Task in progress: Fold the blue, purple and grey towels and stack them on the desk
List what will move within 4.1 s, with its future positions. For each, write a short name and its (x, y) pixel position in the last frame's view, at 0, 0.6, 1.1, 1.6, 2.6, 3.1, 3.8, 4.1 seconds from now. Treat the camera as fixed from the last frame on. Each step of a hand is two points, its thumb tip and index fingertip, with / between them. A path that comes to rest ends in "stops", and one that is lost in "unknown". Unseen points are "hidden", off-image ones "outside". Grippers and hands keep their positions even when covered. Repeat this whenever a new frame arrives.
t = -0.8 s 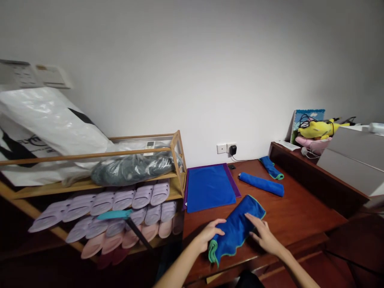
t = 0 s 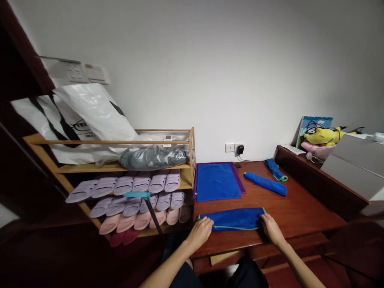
blue towel with green trim: (233, 219) (231, 214) (232, 226) (227, 227) (230, 227) (241, 230) (243, 231) (249, 231)
left hand: (209, 227)/(214, 229) (230, 217)/(232, 215) (226, 199)/(225, 204) (213, 207)/(208, 213) (229, 243)/(231, 225) (228, 241)/(230, 225) (224, 241)/(227, 224) (220, 243)/(222, 226)
right hand: (263, 219)/(259, 218) (232, 208)/(231, 203) (233, 220)/(232, 212) (238, 238)/(235, 232) (260, 240)/(248, 224) (295, 224)/(286, 217) (297, 227)/(288, 218) (309, 223)/(301, 213)

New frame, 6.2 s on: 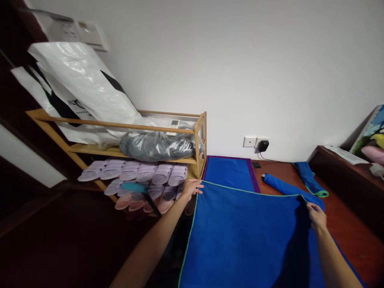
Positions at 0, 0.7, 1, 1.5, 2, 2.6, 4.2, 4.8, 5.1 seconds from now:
blue towel with green trim: (255, 240) (260, 242) (259, 240) (258, 235) (258, 242) (261, 243) (257, 238) (270, 243) (347, 264)
left hand: (202, 180)/(202, 182) (217, 243)/(218, 222) (212, 246)/(214, 225) (212, 244)/(214, 225) unknown

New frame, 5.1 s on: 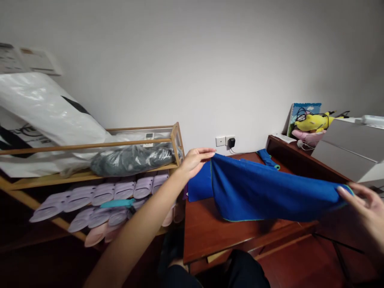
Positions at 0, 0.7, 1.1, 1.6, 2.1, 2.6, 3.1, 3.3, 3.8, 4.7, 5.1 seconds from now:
blue towel with green trim: (267, 190) (219, 190) (217, 188) (212, 200) (218, 260) (220, 232) (221, 218) (220, 213) (217, 207) (220, 212) (221, 214)
left hand: (218, 156)/(218, 153) (165, 170)/(162, 165) (159, 166)/(159, 162) (144, 182)/(144, 182) (118, 245)/(113, 247) (175, 202)/(171, 202) (186, 186)/(185, 184) (186, 184)/(185, 182) (205, 193)/(204, 185) (208, 236)/(204, 218) unknown
right hand: (340, 203)/(346, 195) (263, 164)/(262, 152) (264, 155)/(263, 149) (272, 174)/(274, 174) (298, 198)/(298, 193) (261, 184)/(264, 187) (246, 176)/(249, 179) (244, 174)/(246, 177) (220, 190)/(220, 182) (238, 224)/(237, 208) (248, 223)/(247, 208)

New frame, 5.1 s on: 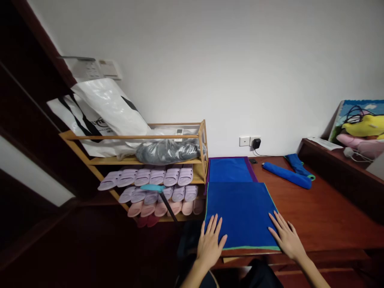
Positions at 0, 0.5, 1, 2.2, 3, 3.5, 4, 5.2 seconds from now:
blue towel with green trim: (241, 214) (242, 219) (243, 228) (244, 235) (256, 245) (252, 225) (249, 215) (237, 207)
stack of folded blue and purple towels: (230, 170) (230, 170) (232, 182) (235, 193) (233, 175) stops
right hand: (270, 231)/(270, 215) (272, 238)/(271, 220) (277, 231)/(274, 219) (277, 217)/(276, 213) (327, 240)/(319, 234) (329, 209)/(327, 205) (333, 196)/(329, 198) (243, 181)/(245, 175)

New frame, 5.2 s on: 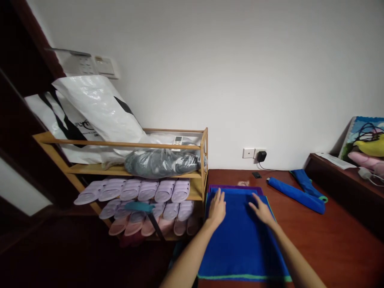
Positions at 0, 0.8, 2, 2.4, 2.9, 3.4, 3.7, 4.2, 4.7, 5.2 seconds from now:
blue towel with green trim: (241, 234) (241, 232) (240, 205) (239, 199) (239, 195) stops
plain blue towel: (296, 195) (296, 195) (296, 195) (296, 195) (296, 195) (295, 193) (293, 194) (292, 234) (277, 263) (256, 258)
stack of folded blue and purple towels: (235, 190) (235, 190) (234, 177) (232, 173) stops
left hand: (224, 201)/(225, 191) (236, 236)/(235, 217) (240, 238)/(239, 218) unknown
right hand: (250, 201)/(251, 193) (265, 232)/(263, 217) (252, 233)/(253, 218) (248, 233)/(251, 218) (263, 221)/(261, 210) (308, 204)/(314, 200) (303, 207)/(305, 209) (296, 253)/(290, 245) (280, 281)/(270, 266) (289, 269)/(277, 251)

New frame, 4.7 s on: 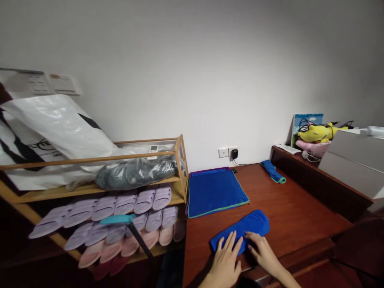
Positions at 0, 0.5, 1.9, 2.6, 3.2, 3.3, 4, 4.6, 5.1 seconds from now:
plain blue towel: (241, 232) (228, 235) (225, 263) (229, 260) (219, 255) (217, 250) (213, 234) (228, 239) (237, 235)
left hand: (242, 261)/(244, 238) (200, 260)/(211, 241) (201, 263)/(204, 262) (223, 257)/(224, 244) (205, 246)/(213, 240) (203, 237)/(211, 233) (211, 244)/(208, 227) stops
right hand: (246, 247)/(241, 240) (256, 239)/(248, 228) (219, 244)/(220, 229) (236, 239)/(239, 223) (232, 238)/(219, 229) (230, 232)/(218, 223) (215, 243)/(214, 226) (225, 246)/(222, 229) (273, 229)/(268, 219)

